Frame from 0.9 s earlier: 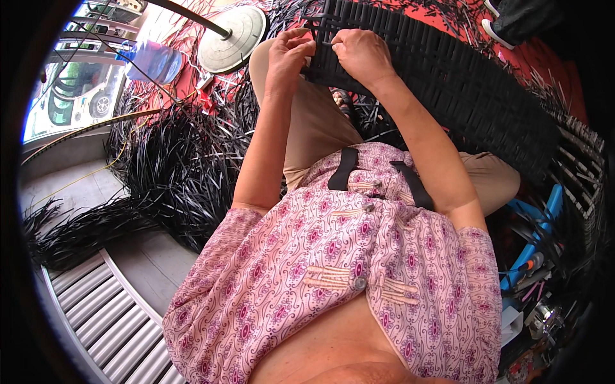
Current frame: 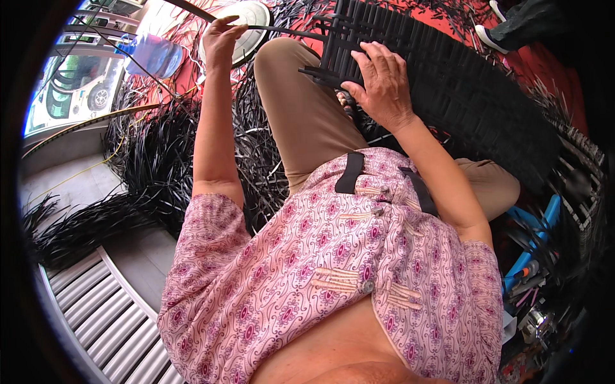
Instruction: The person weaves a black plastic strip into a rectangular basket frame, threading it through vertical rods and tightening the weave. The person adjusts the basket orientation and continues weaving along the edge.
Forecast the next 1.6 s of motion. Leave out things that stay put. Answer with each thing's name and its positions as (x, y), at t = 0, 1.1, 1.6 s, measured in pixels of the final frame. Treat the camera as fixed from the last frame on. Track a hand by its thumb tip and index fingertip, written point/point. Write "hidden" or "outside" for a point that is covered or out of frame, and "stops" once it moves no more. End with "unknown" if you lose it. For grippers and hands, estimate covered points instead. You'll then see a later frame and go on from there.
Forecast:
black woven basket panel: (447, 86) (462, 94) (459, 91)
black plastic weaving strip: (283, 32) (307, 37) (318, 41)
left hand: (248, 24)/(239, 17) (307, 37)/(311, 36) (317, 43)/(320, 40)
right hand: (346, 81)/(356, 51) (346, 82)/(345, 58) (348, 93)/(347, 58)

